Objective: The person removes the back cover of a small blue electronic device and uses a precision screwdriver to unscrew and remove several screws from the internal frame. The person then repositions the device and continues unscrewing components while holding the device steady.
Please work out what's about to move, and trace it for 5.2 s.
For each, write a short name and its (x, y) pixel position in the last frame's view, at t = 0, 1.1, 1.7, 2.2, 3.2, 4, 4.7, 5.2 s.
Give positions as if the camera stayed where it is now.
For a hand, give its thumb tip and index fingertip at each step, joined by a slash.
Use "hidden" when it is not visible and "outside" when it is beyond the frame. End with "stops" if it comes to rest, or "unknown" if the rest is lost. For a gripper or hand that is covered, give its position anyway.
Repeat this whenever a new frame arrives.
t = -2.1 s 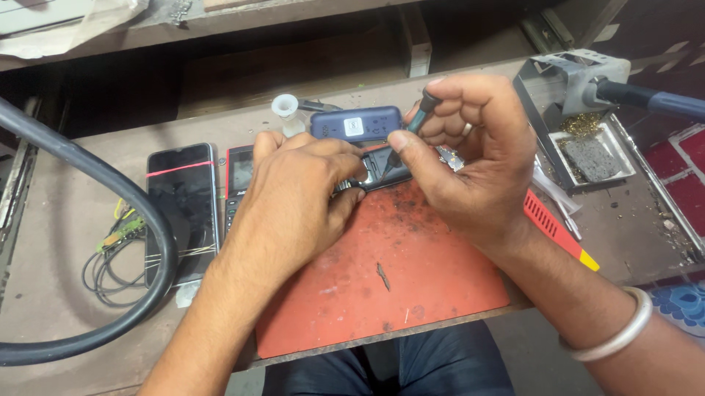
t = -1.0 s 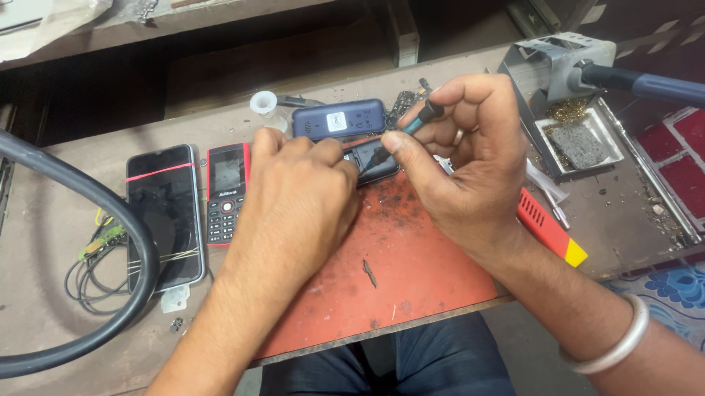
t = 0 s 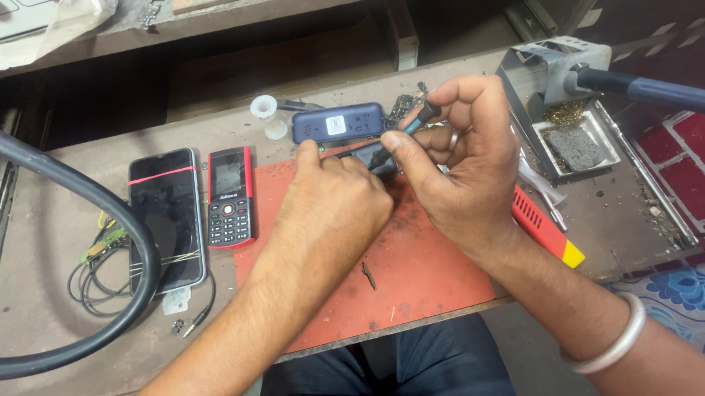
small dark phone body: (358, 156) (351, 167) (348, 171) (348, 171) (346, 177) (350, 174) (348, 156) (348, 142)
black and teal precision screwdriver: (400, 136) (401, 136) (417, 123) (430, 113) (459, 103) (458, 104) (467, 100) (461, 104)
left hand: (348, 195)/(345, 194) (346, 208)/(342, 209) (334, 129)/(323, 129) (336, 116)/(332, 122) (351, 191)/(342, 168) (354, 184)/(344, 161) (326, 171)/(345, 162) (333, 156)/(348, 145)
right hand: (393, 133)/(436, 107) (396, 129)/(439, 104) (413, 120)/(464, 87) (428, 104)/(486, 75) (472, 83)/(539, 50) (474, 85)/(536, 53) (482, 83)/(547, 53) (476, 84)/(537, 55)

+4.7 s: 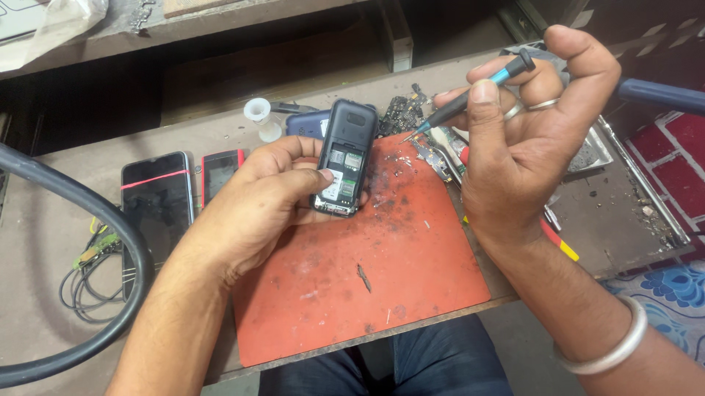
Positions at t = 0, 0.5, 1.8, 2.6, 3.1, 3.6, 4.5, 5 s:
small dark phone body: (346, 157) (346, 143) (348, 178) (351, 180) (352, 177) stops
black and teal precision screwdriver: (465, 101) (458, 105) (413, 148) (411, 144) (419, 135) (443, 115) (386, 165) (374, 171)
blue phone back cover: (314, 125) (314, 125) (314, 125) (329, 121) stops
left hand: (324, 172)/(343, 163) (330, 157)/(345, 146) (336, 199)/(323, 123) (313, 165)/(318, 134) (377, 205)/(332, 152) (366, 204)/(327, 152) (344, 222)/(370, 182) (354, 225)/(370, 189)
right hand: (479, 84)/(544, 54) (474, 85)/(534, 55) (406, 128)/(448, 90) (404, 133)/(453, 94) (417, 120)/(462, 73) (445, 99)/(515, 55) (376, 170)/(400, 128) (358, 190)/(378, 147)

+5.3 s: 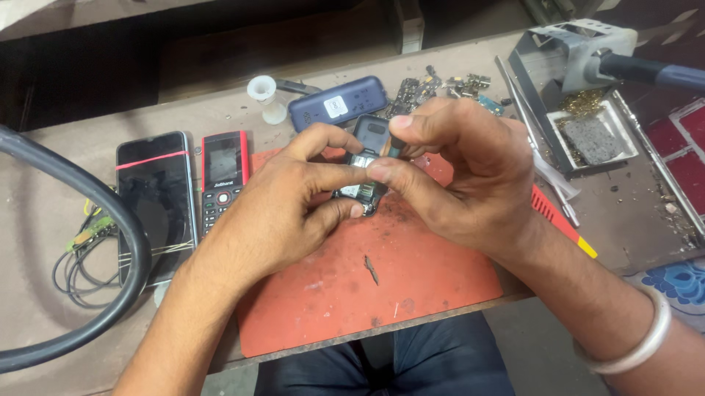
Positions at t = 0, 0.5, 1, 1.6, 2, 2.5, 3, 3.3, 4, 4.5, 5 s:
black and teal precision screwdriver: (389, 156) (381, 160) (369, 163) (381, 171) (375, 167) (378, 162) (387, 156) (385, 161) (395, 160) (394, 155) (386, 153)
left hand: (361, 214)/(381, 178) (359, 215)/(373, 185) (359, 219)/(371, 188) (355, 216)/(371, 184) (312, 197)/(370, 158) (301, 186)/(358, 152) (329, 210)/(368, 155) (343, 223)/(361, 153) (343, 214)/(363, 163) (344, 218)/(359, 165) (347, 223)/(366, 162)
right hand: (381, 167)/(399, 131) (377, 181)/(387, 142) (374, 180)/(367, 142) (383, 183)/(393, 149) (372, 183)/(381, 149) (372, 185)/(383, 142) (388, 169)/(398, 132) (395, 164)/(402, 139) (387, 176)/(404, 134) (390, 169)/(401, 135) (396, 171)/(400, 134)

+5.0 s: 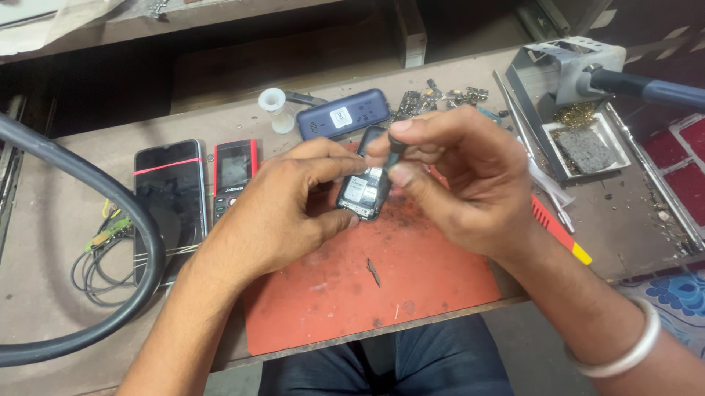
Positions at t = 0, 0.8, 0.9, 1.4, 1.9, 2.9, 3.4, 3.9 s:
black and teal precision screwdriver: (391, 161) (404, 160) (402, 160) (404, 162) (432, 138) (469, 91) (541, 91) (508, 119)
blue phone back cover: (343, 116) (343, 116) (343, 116) (343, 116) (343, 116) (358, 111) (345, 114) (345, 114)
left hand: (352, 228)/(372, 169) (342, 198)/(362, 171) (340, 199)/(362, 172) (344, 196)/(367, 174) (382, 201)/(378, 170) (339, 121)/(334, 122) (355, 166)/(350, 153) (370, 162)/(362, 142)
right hand: (400, 178)/(405, 142) (393, 173)/(410, 138) (399, 165)/(410, 133) (404, 162)/(422, 124) (438, 127)/(474, 81) (471, 85)/(518, 45) (549, 94)/(570, 108) (497, 124)/(524, 131)

